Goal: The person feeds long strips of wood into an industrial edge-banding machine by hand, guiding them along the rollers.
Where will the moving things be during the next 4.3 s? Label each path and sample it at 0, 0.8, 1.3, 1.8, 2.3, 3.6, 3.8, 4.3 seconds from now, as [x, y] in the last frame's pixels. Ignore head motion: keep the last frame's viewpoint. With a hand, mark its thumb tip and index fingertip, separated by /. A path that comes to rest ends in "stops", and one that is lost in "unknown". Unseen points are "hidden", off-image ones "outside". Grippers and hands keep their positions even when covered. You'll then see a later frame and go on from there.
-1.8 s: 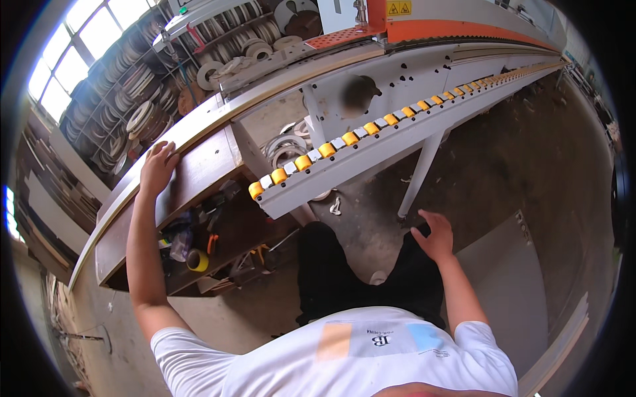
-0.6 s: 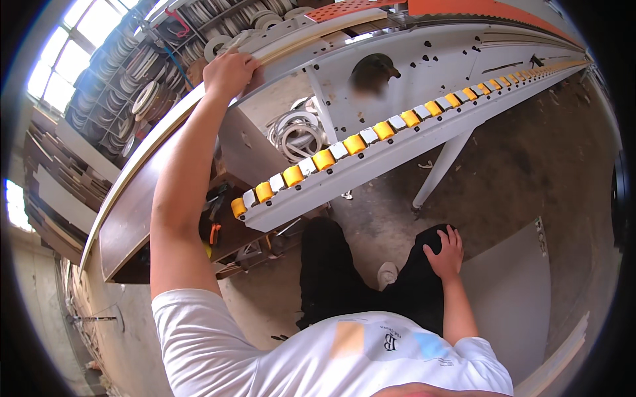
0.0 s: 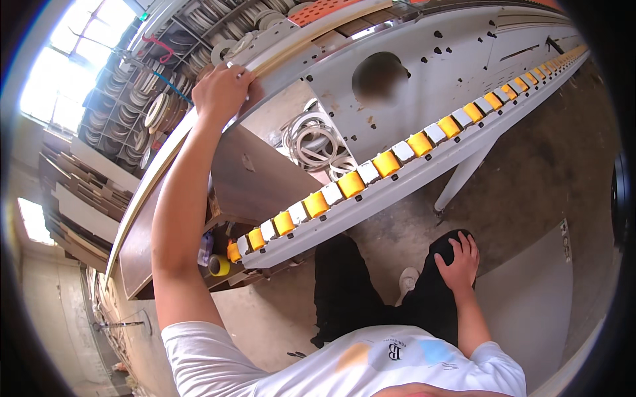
long pale wood strip: [203, 103] [207, 102] [185, 127] [211, 101] [251, 66] [236, 82] [248, 74] [273, 56]
left hand: [250, 73]/[244, 76] [246, 86]/[247, 81] [176, 144]/[175, 143] [211, 106]/[209, 110] [250, 78]/[248, 75] [206, 109]/[209, 109] [221, 97]/[223, 100] [217, 105]/[218, 101]

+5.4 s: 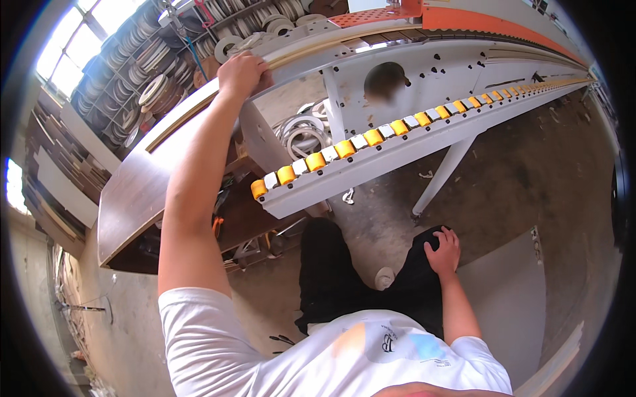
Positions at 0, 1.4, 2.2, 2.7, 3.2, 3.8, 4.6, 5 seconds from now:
long pale wood strip: [314, 44] [357, 32] [367, 32] hidden hidden hidden hidden hidden
long pale wood strip: hidden hidden hidden outside outside outside outside [464, 385]
left hand: [261, 65]/[260, 70] [303, 52]/[295, 55] [302, 47]/[289, 49] [304, 28]/[290, 33] [352, 126]/[363, 94] [321, 107]/[321, 81] [352, 137]/[347, 107] [343, 174]/[348, 121]
right hand: [428, 245]/[436, 234] [427, 246]/[434, 235] [431, 259]/[440, 247] [439, 342]/[440, 341] [437, 387]/[434, 389] outside outside [425, 381]/[431, 392]

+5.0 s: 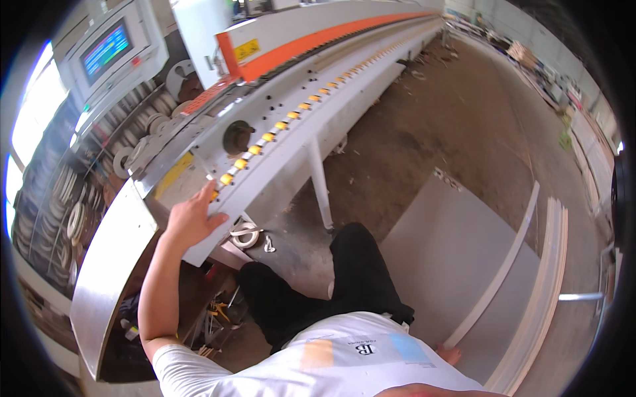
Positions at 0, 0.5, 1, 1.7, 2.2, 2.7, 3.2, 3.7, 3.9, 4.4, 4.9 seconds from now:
long pale wood strip: [471, 320] [474, 285] [462, 255] [518, 58] hidden hidden [85, 241] [90, 238] [93, 230] [95, 221] [94, 208]
left hand: [226, 217]/[214, 179] [183, 230]/[178, 210] [192, 248]/[190, 241] [191, 229]/[188, 217] unknown
right hand: [439, 345]/[453, 348] [431, 296]/[448, 299] [426, 274]/[443, 281] [506, 113]/[527, 138] unknown

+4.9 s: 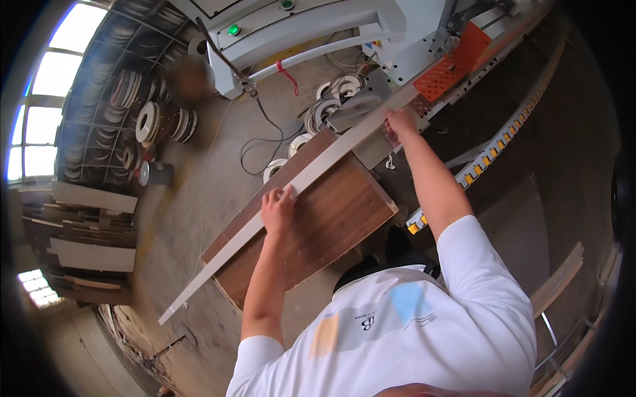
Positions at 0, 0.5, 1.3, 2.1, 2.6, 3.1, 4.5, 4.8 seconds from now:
long pale wood strip: [302, 181] [304, 176] [302, 180] [311, 174] [344, 143] [357, 133] [373, 119] [389, 108]
left hand: [293, 200]/[290, 187] [324, 202]/[314, 184] [278, 235]/[264, 222] [311, 215]/[299, 200] [277, 238]/[264, 226] [306, 210]/[296, 196] [314, 229]/[316, 232] [314, 230]/[316, 233]
right hand: [383, 108]/[387, 121] [349, 142]/[357, 154] [363, 124]/[367, 136] [322, 159]/[325, 169] [353, 134]/[356, 144] [344, 143]/[349, 149] [315, 172]/[323, 178] [336, 150]/[340, 160]

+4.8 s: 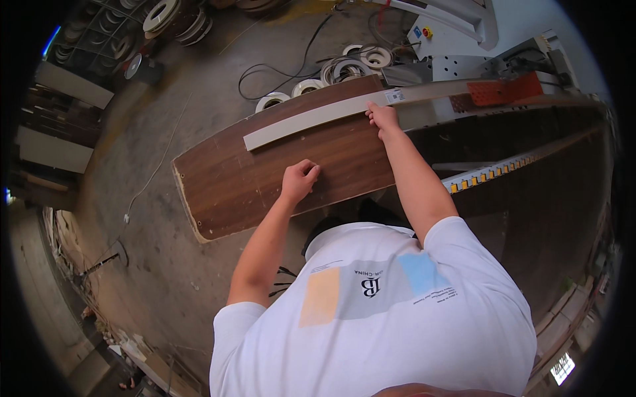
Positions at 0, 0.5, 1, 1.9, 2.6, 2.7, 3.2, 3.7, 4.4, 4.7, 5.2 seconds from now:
long pale wood strip: [435, 90] [454, 87] [461, 89] [437, 85] hidden hidden hidden hidden hidden hidden hidden
long pale wood strip: hidden hidden hidden hidden [387, 346] [387, 346] [387, 346] [387, 346] [374, 346] [374, 366] [384, 378]
long pale wood strip: hidden hidden hidden hidden [386, 345] [386, 345] [386, 345] [386, 345] [373, 345] [374, 363] [383, 374]
left hand: [319, 167]/[318, 171] [318, 166]/[317, 170] [317, 167]/[316, 171] [303, 159]/[301, 168] [319, 149]/[312, 156] [329, 163]/[321, 169] [340, 291]/[337, 288] [346, 329]/[344, 323] [353, 334]/[354, 325] [342, 345]/[340, 340] [370, 353]/[362, 354]
right hand: [368, 102]/[367, 112] [404, 92]/[403, 105] [362, 103]/[362, 115] [425, 102]/[424, 113] [313, 301]/[306, 302] [305, 302]/[297, 300] [305, 331]/[302, 318] [283, 341]/[280, 333] [326, 350]/[326, 352] [335, 350]/[332, 345] [295, 370]/[301, 372]

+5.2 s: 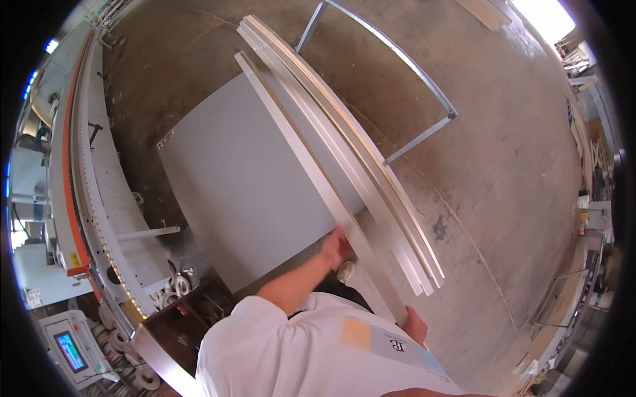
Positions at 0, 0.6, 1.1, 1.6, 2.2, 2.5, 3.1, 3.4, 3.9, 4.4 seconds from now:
long pale wood strip: [338, 210] [310, 245] [218, 365] outside [177, 379] [157, 372] [140, 356] [145, 362] [148, 373] [140, 366]
long pale wood strip: [335, 212] [305, 243] [222, 370] outside [181, 377] [165, 366] [152, 354] stops
left hand: [339, 224]/[352, 228] [305, 231]/[325, 231] [192, 379]/[209, 350] outside/[211, 395] outside/[214, 386] [211, 393]/[218, 387] [196, 375]/[186, 375] [207, 387]/[198, 389] outside [203, 394]/[197, 395]
right hand: [399, 322]/[406, 308] [430, 335]/[435, 329] [382, 302]/[386, 291] [289, 296]/[272, 296] [145, 308]/[139, 312] [143, 317]/[139, 321] [125, 306]/[122, 300] [126, 305]/[130, 295] [135, 326]/[139, 324] [129, 321]/[133, 318]

